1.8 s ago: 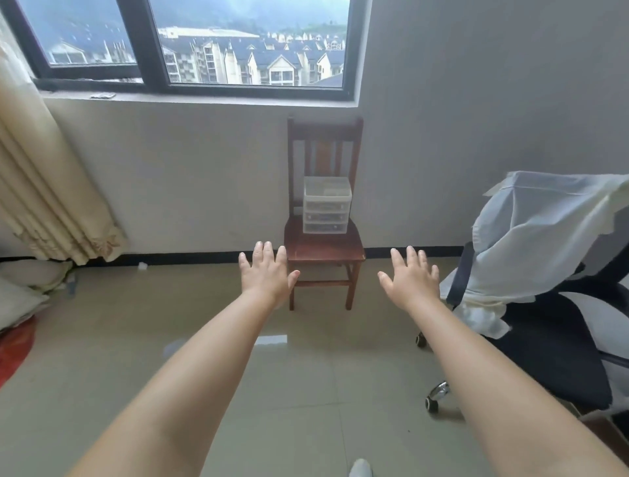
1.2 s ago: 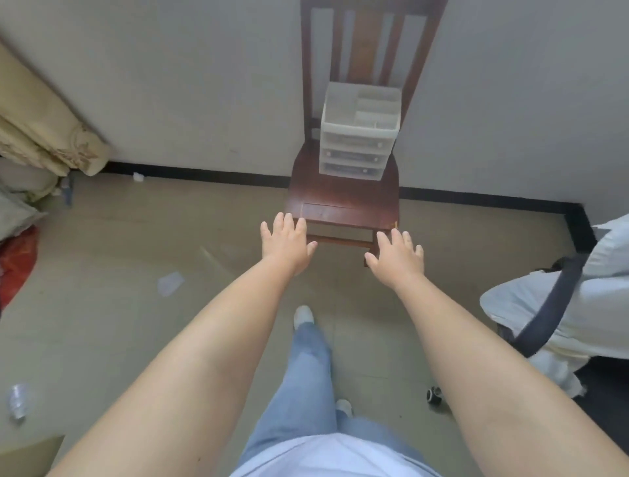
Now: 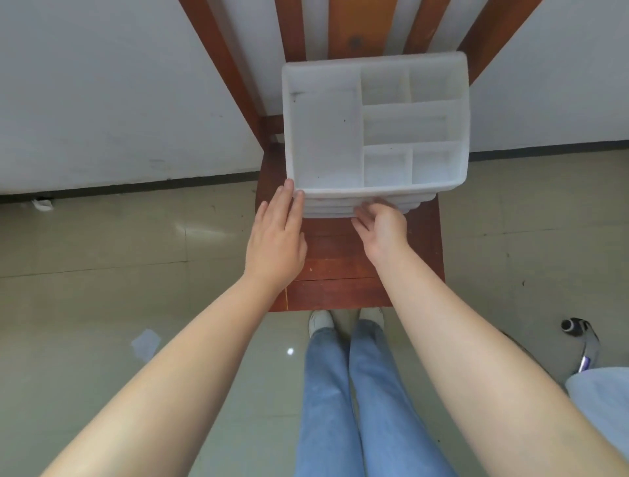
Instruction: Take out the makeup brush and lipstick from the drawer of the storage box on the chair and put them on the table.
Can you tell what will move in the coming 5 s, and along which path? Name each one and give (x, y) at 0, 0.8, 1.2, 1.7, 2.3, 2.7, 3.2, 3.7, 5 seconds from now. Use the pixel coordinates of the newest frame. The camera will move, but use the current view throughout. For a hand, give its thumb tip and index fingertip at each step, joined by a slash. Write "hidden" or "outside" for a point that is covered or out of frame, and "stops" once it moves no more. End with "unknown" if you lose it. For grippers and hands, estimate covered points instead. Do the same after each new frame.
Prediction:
clear plastic lower drawer: (359, 212) (369, 242) (365, 242) stops
bunch of pink and navy lipstick tubes: hidden (360, 229) (360, 229) (353, 238) (349, 241) (384, 306) (393, 289) stops
bunch of red and black makeup pencils and small tubes: hidden (347, 239) (347, 239) (347, 239) (347, 239) (356, 235) (373, 248) (396, 250) (376, 245)
left hand: (289, 248)/(293, 204) (292, 260)/(296, 209) (307, 284)/(306, 258) (304, 277)/(306, 249) (308, 271)/(303, 247) (329, 249)/(330, 232) (333, 231)/(345, 220) (368, 240)/(372, 231) (358, 250)/(355, 231)
right hand: (365, 211)/(366, 200) (371, 262)/(368, 260) (379, 272)/(374, 269) (345, 250)/(334, 203) (360, 258)/(354, 231) (393, 334)/(389, 308) (404, 327)/(393, 293) (404, 323)/(392, 291) (400, 310)/(393, 282)

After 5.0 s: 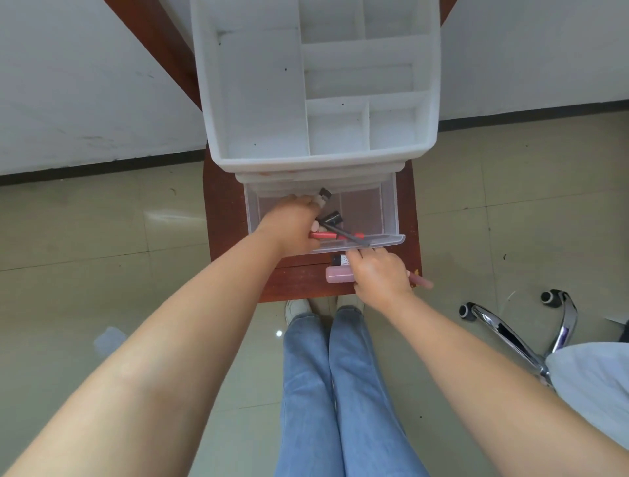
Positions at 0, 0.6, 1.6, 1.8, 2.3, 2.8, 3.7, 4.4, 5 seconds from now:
clear plastic lower drawer: (324, 218) (324, 218) (313, 192) (322, 193) stops
bunch of pink and navy lipstick tubes: (356, 274) (355, 273) (327, 213) (337, 228) outside hidden hidden hidden hidden
bunch of red and black makeup pencils and small tubes: (326, 226) (359, 225) (236, 217) (256, 229) outside hidden hidden hidden hidden
left hand: (317, 232)/(314, 210) (346, 234)/(345, 223) (232, 245)/(221, 228) (247, 255)/(234, 235) (534, 135)/(537, 92) unknown
right hand: (369, 298)/(359, 267) (369, 314)/(355, 279) (337, 220)/(324, 176) (355, 236)/(345, 207) outside unknown

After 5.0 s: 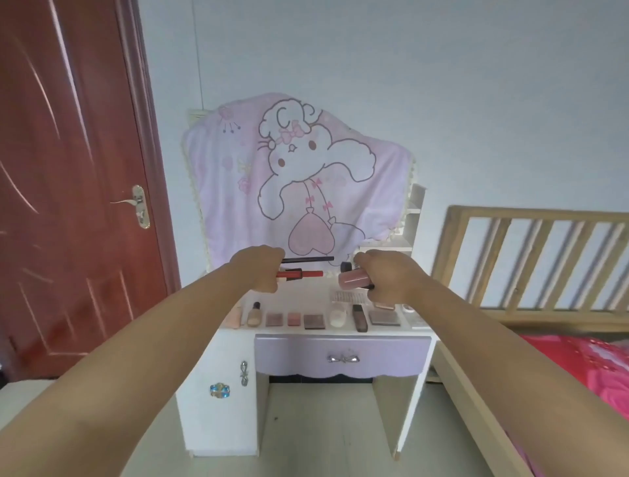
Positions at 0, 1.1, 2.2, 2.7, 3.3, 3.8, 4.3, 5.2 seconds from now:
bunch of pink and navy lipstick tubes: (358, 277) (293, 285) hidden hidden hidden hidden hidden hidden
bunch of red and black makeup pencils and small tubes: (293, 269) (269, 276) (255, 265) hidden hidden hidden hidden hidden
left hand: (268, 278)/(274, 265) (262, 284)/(263, 281) (197, 257)/(186, 251) outside unknown
right hand: (372, 284)/(359, 267) (299, 286)/(296, 283) (212, 248)/(206, 243) outside unknown

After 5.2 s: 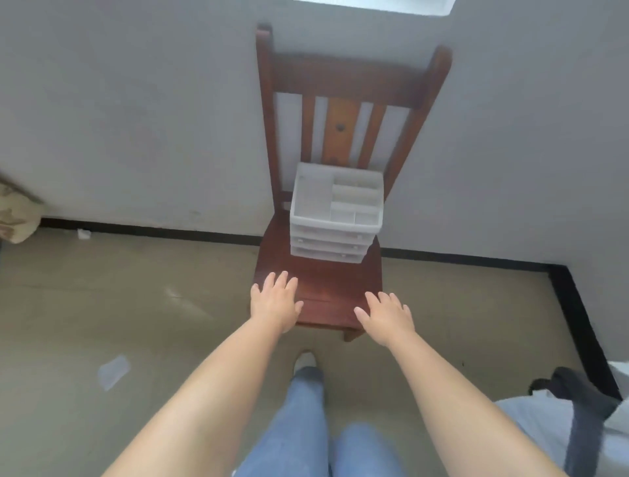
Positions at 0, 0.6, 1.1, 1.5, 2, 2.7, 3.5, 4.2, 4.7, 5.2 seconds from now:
clear plastic middle drawer: (329, 246) (330, 241) (336, 262) (333, 266) (332, 264) (332, 262) (328, 257) (329, 255) stops
bunch of yellow, black and silver makeup brushes: hidden hidden (325, 228) (325, 228) (324, 244) (327, 244) (342, 246) (350, 261) (354, 281) (356, 276)
bunch of gold makeup brushes: hidden hidden (321, 202) (321, 202) (321, 202) (321, 202) (321, 202) (321, 202) (355, 222) (350, 222)
left hand: (301, 296)/(293, 272) (299, 234)/(295, 229) (293, 229)/(303, 212) (298, 270)/(293, 255) (294, 261)/(289, 262) (293, 259)/(288, 259) (276, 280)/(278, 266) (269, 279)/(276, 265) (331, 254)/(347, 246) (328, 265)/(325, 267)
right hand: (358, 305)/(367, 291) (330, 229)/(330, 226) (330, 258)/(331, 257) (326, 263)/(322, 268) (332, 267)/(327, 234) (332, 257)/(329, 251) (338, 253)/(339, 249) (348, 282)/(346, 275) (352, 299)/(348, 291) (356, 319)/(349, 299)

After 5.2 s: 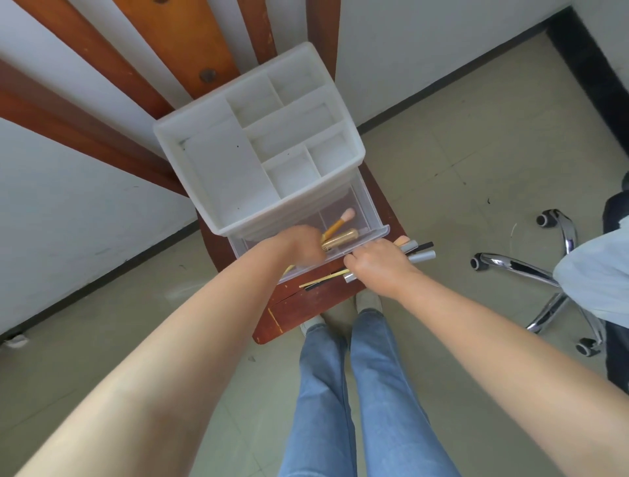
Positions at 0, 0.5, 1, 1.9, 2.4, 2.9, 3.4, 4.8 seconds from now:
clear plastic middle drawer: (313, 239) (312, 228) (292, 221) hidden hidden hidden hidden hidden
bunch of yellow, black and silver makeup brushes: (374, 266) (366, 253) (334, 223) hidden hidden hidden hidden hidden
bunch of gold makeup brushes: (332, 235) (278, 258) (152, 311) hidden hidden hidden hidden hidden
left hand: (316, 252)/(313, 256) (298, 264)/(289, 258) (206, 284)/(206, 280) unknown
right hand: (398, 302)/(375, 285) (375, 257)/(362, 250) (329, 220)/(323, 213) unknown

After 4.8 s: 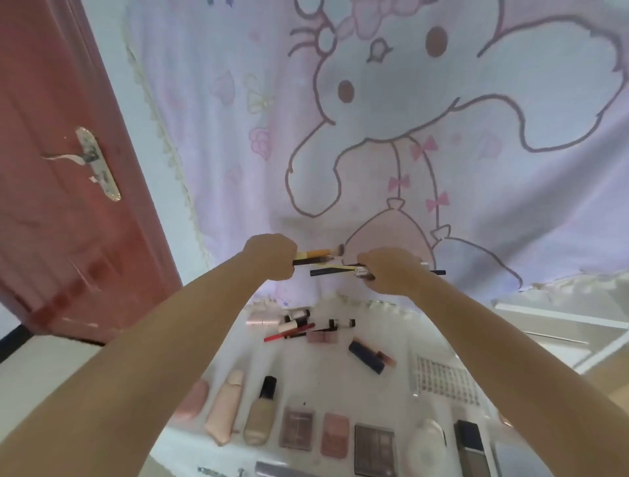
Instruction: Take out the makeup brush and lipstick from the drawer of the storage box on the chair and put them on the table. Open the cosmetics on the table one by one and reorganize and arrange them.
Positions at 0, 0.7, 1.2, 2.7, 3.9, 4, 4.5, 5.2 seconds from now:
bunch of yellow, black and silver makeup brushes: (378, 270) (338, 309) (326, 317) (137, 310) stops
bunch of gold makeup brushes: (313, 256) (313, 321) (300, 326) stops
square gray powder compact: hidden (147, 384) (147, 384) (123, 335) (107, 256) (119, 255) (131, 242) (147, 251)
left hand: (287, 256)/(286, 260) (293, 325)/(297, 309) (266, 338)/(267, 317) (100, 362)/(135, 321) (98, 264)/(103, 248) (100, 266)/(124, 239) (108, 248)/(114, 237) (123, 266)/(135, 248)
right hand: (363, 269)/(363, 265) (340, 330)/(334, 316) (341, 351)/(337, 332) (102, 355)/(130, 336) (110, 270)/(110, 255) (115, 274)/(114, 248) (157, 251)/(139, 232) (173, 250)/(165, 247)

